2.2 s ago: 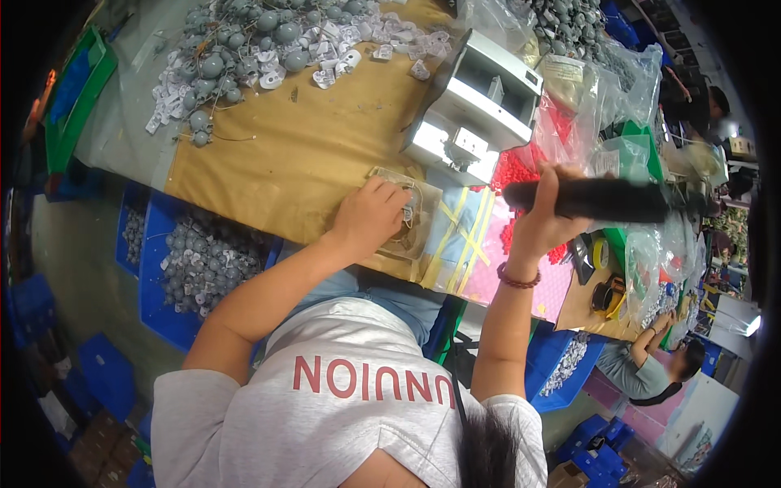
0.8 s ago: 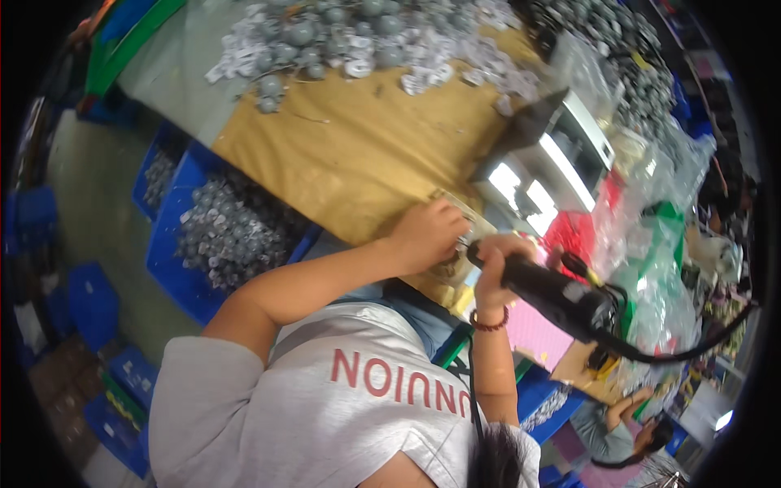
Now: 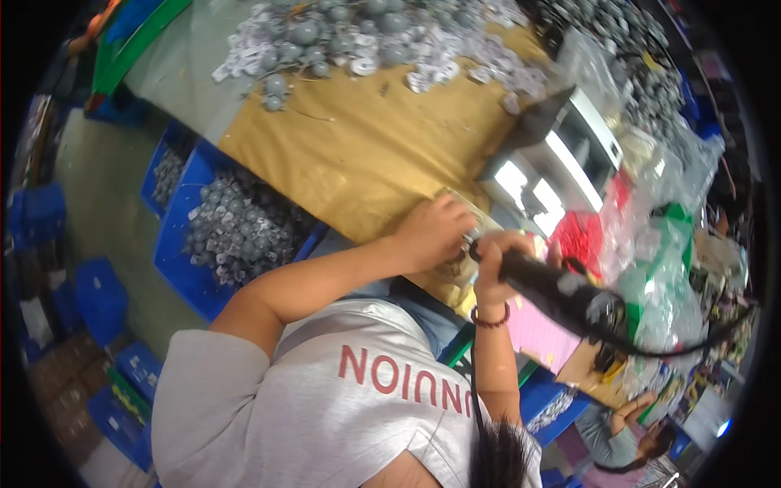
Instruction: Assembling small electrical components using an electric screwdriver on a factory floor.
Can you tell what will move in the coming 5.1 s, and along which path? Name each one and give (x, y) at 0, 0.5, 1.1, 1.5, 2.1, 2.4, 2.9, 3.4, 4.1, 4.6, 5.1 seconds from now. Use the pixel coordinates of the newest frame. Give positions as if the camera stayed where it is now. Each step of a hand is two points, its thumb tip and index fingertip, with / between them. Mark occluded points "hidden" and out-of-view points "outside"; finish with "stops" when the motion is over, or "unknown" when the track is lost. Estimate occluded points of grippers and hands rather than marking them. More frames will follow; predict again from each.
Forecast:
black electric screwdriver: (552, 290) (585, 227) (580, 212) stops
grey ball component with wire: (469, 240) (471, 234) (468, 235) (465, 236) (279, 269) hidden hidden hidden hidden hidden hidden
small white plastic plate: hidden hidden hidden hidden hidden hidden (427, 166) (456, 249) (457, 236) (465, 239) (465, 239)
grey ball component with wire: hidden hidden hidden hidden hidden hidden hidden hidden hidden (479, 22) (460, 202)
small red plastic piece: hidden hidden hidden hidden hidden hidden hidden (558, 254) (509, 246) (463, 239) (463, 239)
left hand: (457, 244)/(470, 227) (458, 245)/(472, 228) (455, 243)/(470, 228) (455, 244)/(470, 230) (284, 269)/(298, 252) (391, 144)/(403, 126) (418, 160)/(424, 150) (448, 245)/(460, 234) (481, 40)/(495, 34) (479, 34)/(486, 15) (465, 190)/(480, 178)
right hand: (488, 242)/(499, 242) (556, 247)/(574, 243) (493, 207)/(488, 208) (504, 202)/(497, 203) (550, 251)/(554, 245) (540, 244)/(552, 227) (558, 257)/(562, 249) (562, 254)/(564, 247) (452, 251)/(462, 245) (480, 253)/(495, 238) (478, 211)/(492, 178)

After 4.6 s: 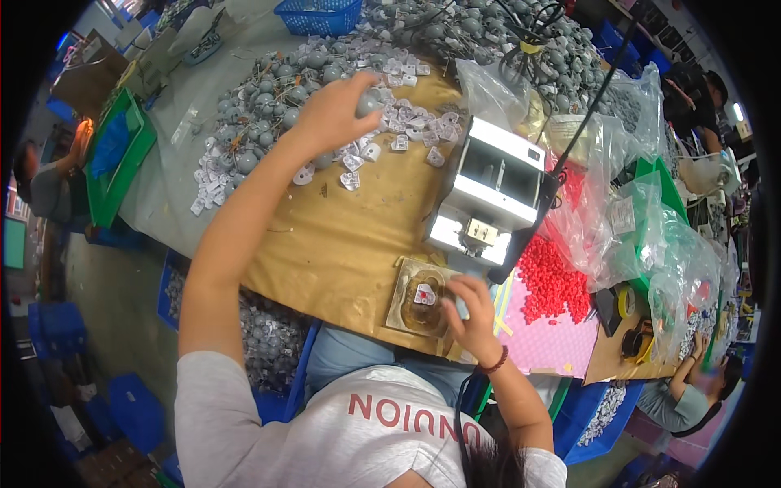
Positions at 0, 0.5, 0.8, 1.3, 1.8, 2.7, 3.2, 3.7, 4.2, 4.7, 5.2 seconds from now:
black electric screwdriver: (532, 226) (532, 226) (532, 226) (532, 226) (532, 226) (532, 226) (532, 226) (532, 226) (537, 227) (554, 202) (554, 239)
grey ball component with wire: (367, 105) (392, 272) (382, 310) (398, 329) (426, 314) (473, 287) (439, 289) (436, 282) (430, 281) stops
left hand: (371, 117)/(372, 95) (383, 265)/(399, 248) (387, 317)/(393, 303) (403, 341)/(404, 318) (398, 318)/(409, 295) (408, 313)/(426, 298) (408, 313)/(421, 299) (419, 302)/(426, 286) stops
right hand: (443, 303)/(449, 286) (415, 272)/(417, 240) (436, 304)/(434, 288) (433, 305)/(427, 297) (429, 319)/(426, 302) (468, 292)/(470, 284) (437, 301)/(441, 276) (431, 293)/(440, 265) (524, 233)/(548, 222) (502, 195)/(531, 174) (497, 227)/(512, 223)

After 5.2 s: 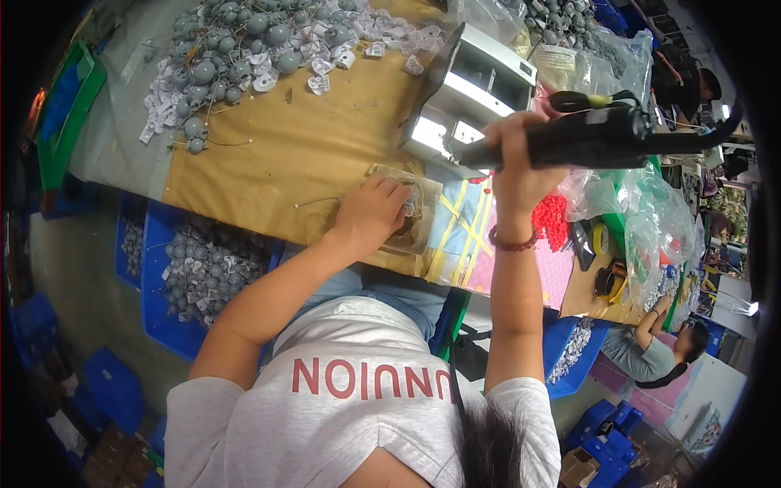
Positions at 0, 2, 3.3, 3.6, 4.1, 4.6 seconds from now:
black electric screwdriver: (561, 140) (502, 228) (511, 146) stops
grey ball component with wire: (409, 198) (412, 196) (408, 195) (411, 194) (413, 196) (247, 310)
left hand: (400, 211)/(408, 193) (400, 214)/(410, 194) (399, 210)/(403, 190) (400, 210)/(404, 191) (401, 209)/(408, 192) (249, 319)/(254, 295)
right hand: (499, 120)/(516, 118) (428, 204)/(444, 189) (422, 175)/(418, 175) (438, 167)/(430, 168) (446, 163)/(434, 164) (502, 194)/(500, 189)

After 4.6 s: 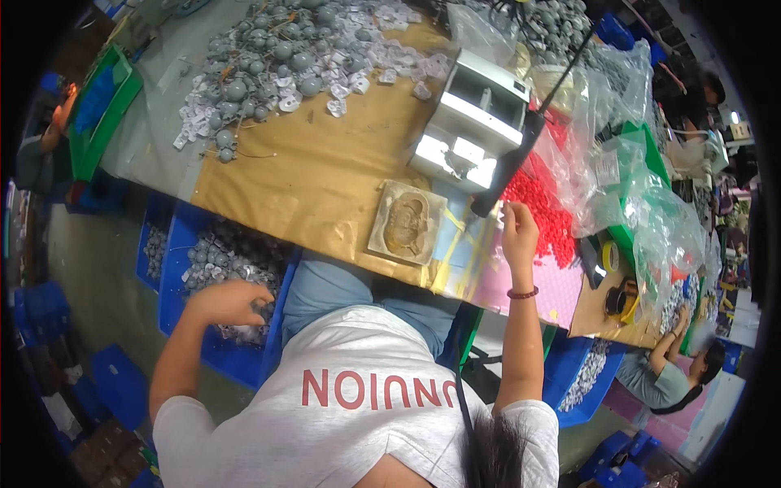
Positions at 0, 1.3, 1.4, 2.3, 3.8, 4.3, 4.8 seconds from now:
grey ball component with wire: hidden hidden hidden (338, 103) (390, 243) (462, 238) (459, 224)
small red plastic piece: hidden (438, 218) (420, 221) (409, 215) hidden hidden hidden
left hand: (261, 316)/(269, 295) (406, 236)/(415, 214) (405, 232)/(416, 205) (345, 78)/(347, 78) (393, 249)/(397, 232) (392, 239)/(410, 219) (393, 237)/(411, 219)
right hand: (506, 210)/(505, 205) (438, 224)/(443, 220) (423, 228)/(427, 222) (451, 210)/(452, 195) (415, 242)/(409, 222) (459, 248)/(460, 226) (460, 219)/(460, 212)

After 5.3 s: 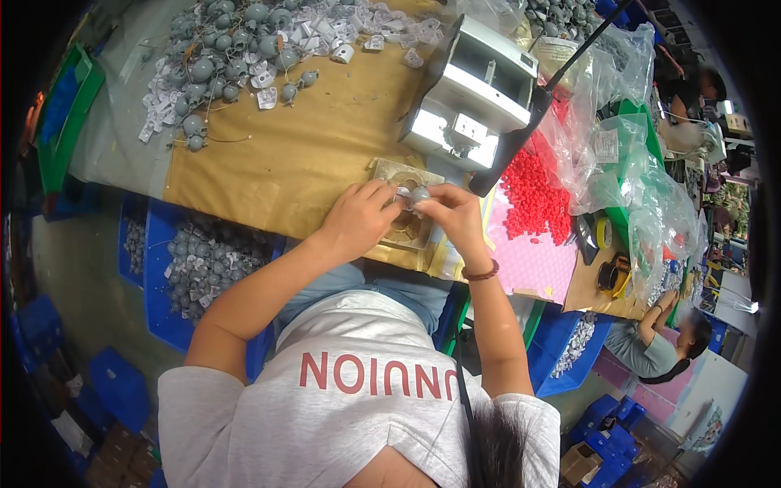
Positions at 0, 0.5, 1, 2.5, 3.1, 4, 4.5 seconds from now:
black electric screwdriver: (514, 138) (514, 138) (536, 146) (506, 214) (504, 233) (523, 146) (514, 136)
left hand: (384, 220)/(400, 204) (402, 209)/(414, 181) (399, 205)/(411, 184) (402, 206)/(411, 187) (405, 210)/(409, 195) (398, 208)/(404, 188) (399, 209)/(405, 189)
right hand: (416, 202)/(423, 192) (404, 198)/(426, 172) (512, 145)/(547, 141) (444, 195)/(439, 184) (418, 199)/(433, 196) (504, 175)/(522, 162) (419, 158)/(412, 161)

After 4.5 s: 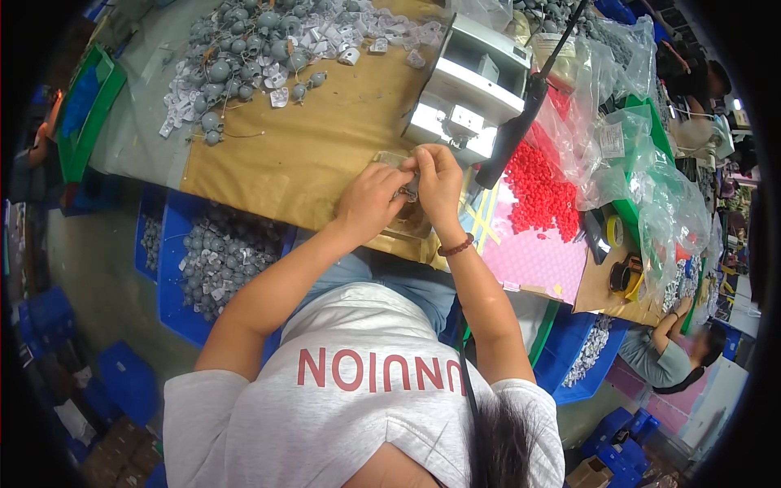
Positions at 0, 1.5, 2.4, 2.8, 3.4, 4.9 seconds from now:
grey ball component with wire: (317, 78) (317, 78) (317, 78) (317, 78) (387, 141) (426, 202)
left hand: (403, 199)/(408, 179) (349, 65)/(355, 58) (376, 172)/(377, 147) (295, 69)/(287, 65) (375, 128)/(374, 127) (386, 216)/(408, 191)
right hand: (420, 150)/(414, 153) (533, 248)/(534, 245) (420, 200)/(419, 191) (412, 208)/(409, 194) (406, 152)/(403, 130) (436, 213)/(429, 190)

